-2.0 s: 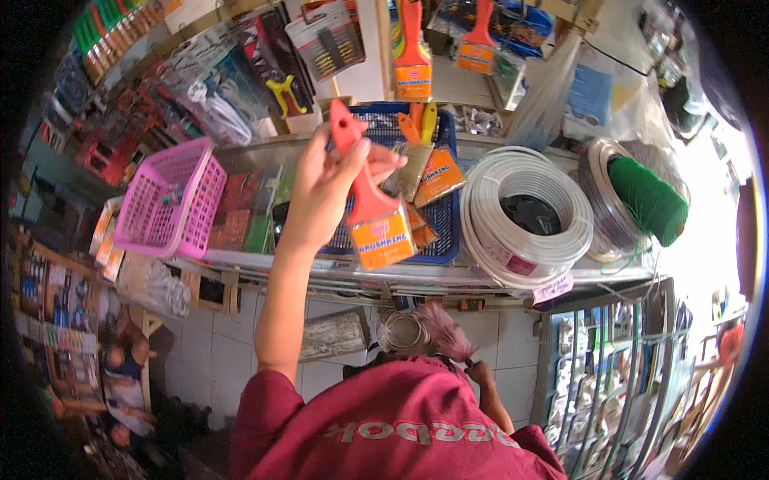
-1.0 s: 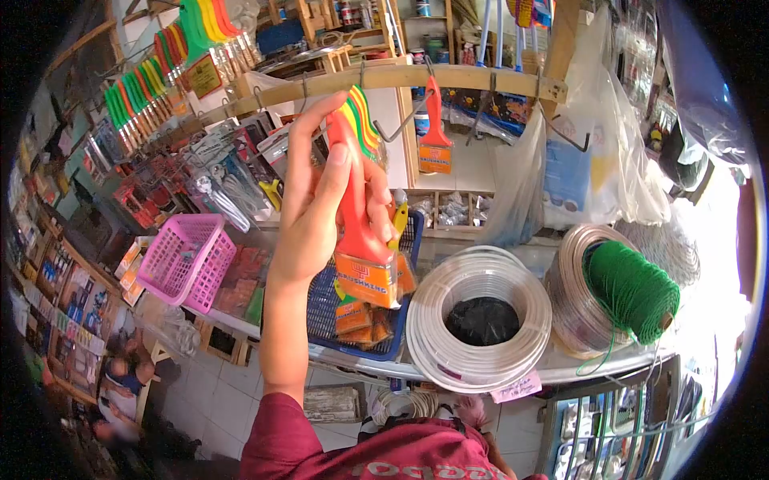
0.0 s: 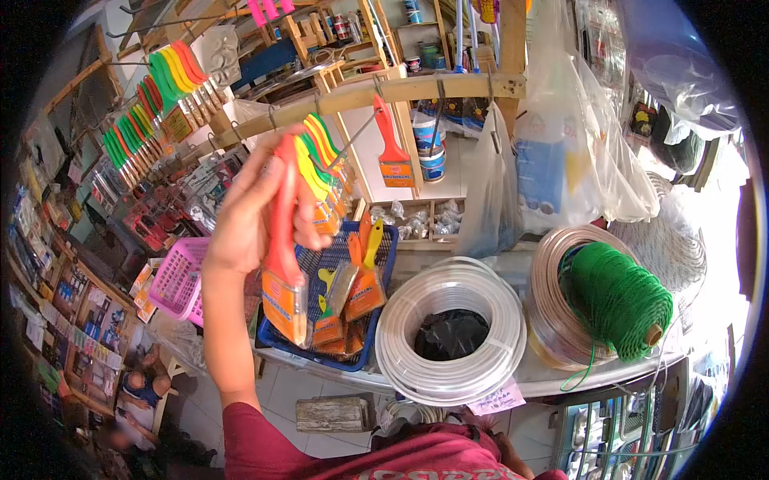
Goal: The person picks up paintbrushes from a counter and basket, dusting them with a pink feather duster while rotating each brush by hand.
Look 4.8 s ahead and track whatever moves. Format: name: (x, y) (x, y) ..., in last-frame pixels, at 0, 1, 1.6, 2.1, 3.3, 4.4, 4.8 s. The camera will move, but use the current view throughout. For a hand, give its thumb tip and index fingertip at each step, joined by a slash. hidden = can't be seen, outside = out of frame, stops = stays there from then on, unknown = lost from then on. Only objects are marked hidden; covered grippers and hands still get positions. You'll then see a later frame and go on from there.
red-handled paintbrush: (284, 246) (355, 197) (392, 162) stops
green-handled paintbrush: (328, 322) (328, 322) (328, 322) (326, 322) (259, 330) (269, 332) (274, 344)
pink feather duster: hidden hidden (478, 423) (453, 421) (373, 378) (344, 394) (389, 376)
left hand: (276, 153)/(303, 130) (354, 145)/(355, 122) (388, 181)/(368, 144) (316, 318)/(318, 304) (254, 357)/(259, 331) (256, 352)/(270, 330) (255, 359)/(265, 335)
right hand: (484, 428)/(482, 422) (485, 429)/(485, 424) (477, 438)/(477, 433) (443, 421)/(445, 416) (384, 417)/(392, 408) (360, 427)/(368, 423) (373, 434)/(376, 428)

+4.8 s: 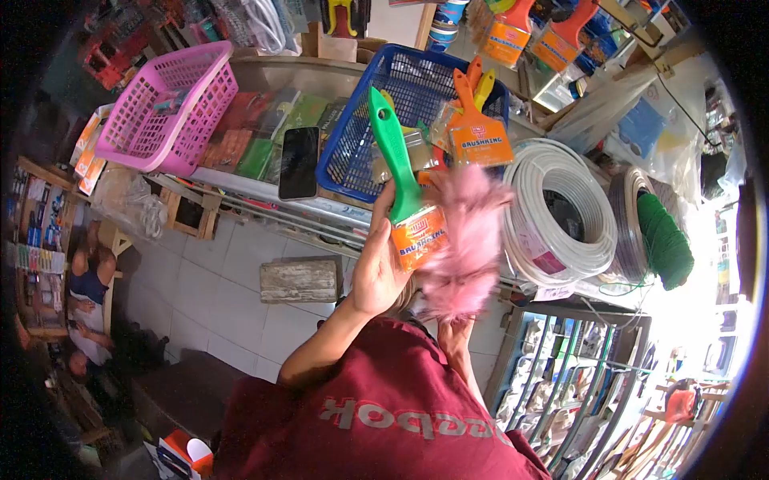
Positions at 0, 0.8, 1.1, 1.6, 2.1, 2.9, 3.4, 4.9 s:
green-handled paintbrush: (406, 192) (421, 186) (435, 177) (445, 180) (445, 187) (387, 227) (373, 228) (380, 246)
pink feather duster: (463, 246) (465, 248) (428, 267) (435, 267) (442, 263) (406, 286) (403, 284) (364, 294)
left hand: (384, 220)/(381, 176) (428, 222)/(416, 173) (440, 231)/(435, 176) (452, 247)/(444, 191) (470, 263)/(458, 194) (409, 303)/(391, 238) (402, 299)/(375, 231) (382, 297)/(391, 242)
right hand: (437, 317)/(442, 310) (455, 304)/(456, 302) (458, 307)/(462, 301) (461, 310)/(462, 299) (474, 317)/(472, 310) (434, 342)/(436, 341) (425, 342)/(430, 347) (424, 338)/(426, 333)

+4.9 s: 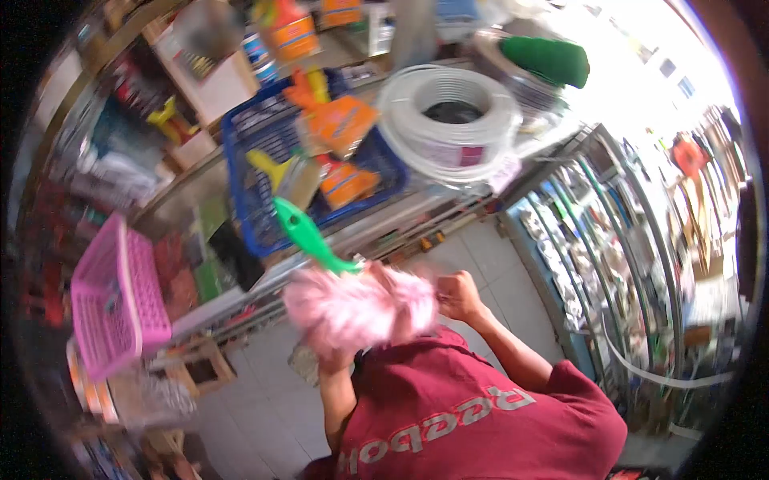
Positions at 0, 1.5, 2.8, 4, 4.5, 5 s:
green-handled paintbrush: (327, 258) (391, 258) (402, 259) (428, 258) (428, 263) (428, 268)
pink feather duster: (363, 306) (420, 290) (402, 315) (506, 365) (465, 262) (479, 234)
left hand: (358, 290)/(332, 247) (396, 340)/(385, 284) (405, 316)/(385, 267) (438, 296)/(433, 243) (424, 306)/(411, 264) (446, 292)/(435, 249)
right hand: (436, 296)/(434, 291) (486, 265)/(495, 266) (490, 284)/(487, 272) (518, 284)/(531, 294) (530, 268)/(538, 268) (540, 259)/(545, 258)

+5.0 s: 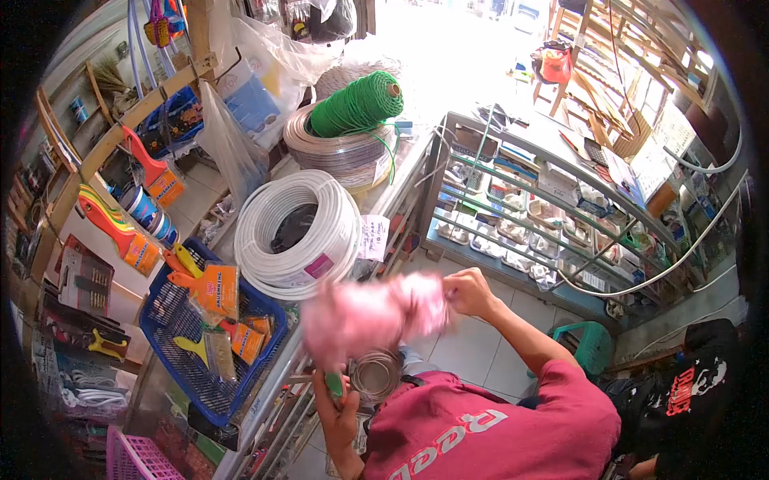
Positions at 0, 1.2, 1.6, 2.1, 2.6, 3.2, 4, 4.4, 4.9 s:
green-handled paintbrush: (334, 382) (336, 322) (331, 376) (319, 373) (302, 383) (291, 383) (299, 387) (292, 387) (299, 389)
pink feather duster: (376, 314) (392, 337) (369, 296) (377, 368) (377, 369) (358, 294) (345, 311) (359, 255) (350, 241)
left hand: (360, 391)/(332, 363) (365, 394)/(337, 354) (359, 394)/(322, 362) (355, 413)/(323, 392) (339, 419)/(292, 396) (317, 395)/(246, 399) (325, 393)/(265, 393) (325, 403)/(263, 399) (325, 410)/(286, 391)
right hand: (445, 297)/(448, 294) (431, 291)/(445, 293) (427, 284)/(438, 285) (430, 311)/(441, 312) (418, 310)/(431, 313) (415, 276)/(423, 277) (401, 312)/(405, 312) (390, 310)/(396, 310) (390, 304)/(398, 303)

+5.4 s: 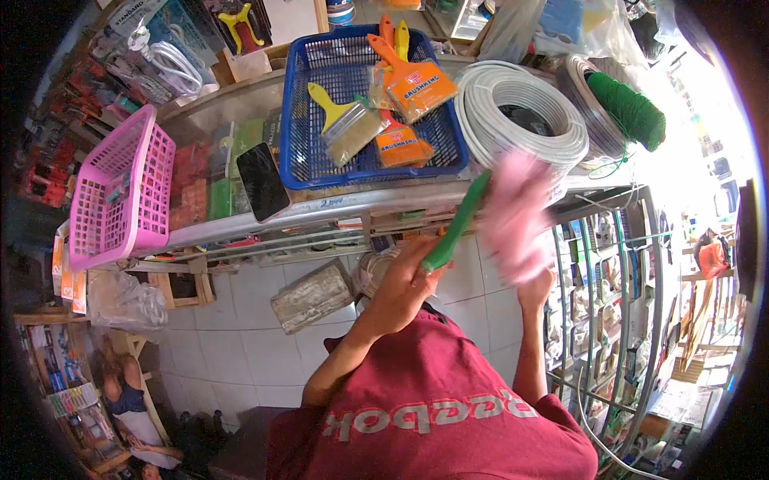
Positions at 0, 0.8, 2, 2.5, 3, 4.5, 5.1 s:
green-handled paintbrush: (448, 242) (462, 251) (442, 215) (434, 219) (439, 199) (451, 239) (448, 208)
pink feather duster: (518, 218) (458, 273) (514, 173) (467, 214) (452, 261) (466, 203) (463, 277)
left hand: (437, 275)/(448, 247) (427, 278)/(436, 229) (451, 200)/(474, 174) (442, 197)/(462, 175) (448, 201)/(467, 175) (461, 222)/(442, 189) (469, 200)/(437, 165)
right hand: (525, 265)/(528, 269) (506, 270)/(508, 265) (528, 241)/(528, 239) (509, 259)/(512, 258) (507, 260)/(508, 259) (503, 247)/(504, 246) (484, 280)/(487, 278)

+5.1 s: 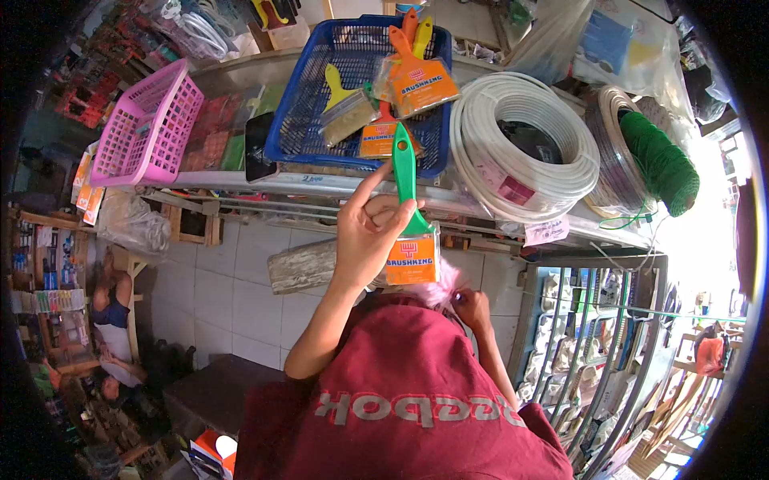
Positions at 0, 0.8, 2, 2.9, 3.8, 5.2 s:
green-handled paintbrush: (408, 211) (447, 140) outside outside stops
pink feather duster: (435, 288) (463, 277) (488, 272) (503, 296) (483, 284) (458, 288)
red-handled paintbrush: (380, 132) (380, 132) (380, 132) (380, 132) (380, 132) (321, 128)
left hand: (413, 206)/(394, 164) (488, 128)/(463, 65) outside outside (366, 110)/(360, 101) (289, 134)/(313, 107)
right hand: (455, 298)/(459, 297) (451, 288)/(455, 275) (479, 269)/(479, 254) (494, 292)/(498, 278) (474, 283)/(475, 267) (443, 285)/(448, 267)

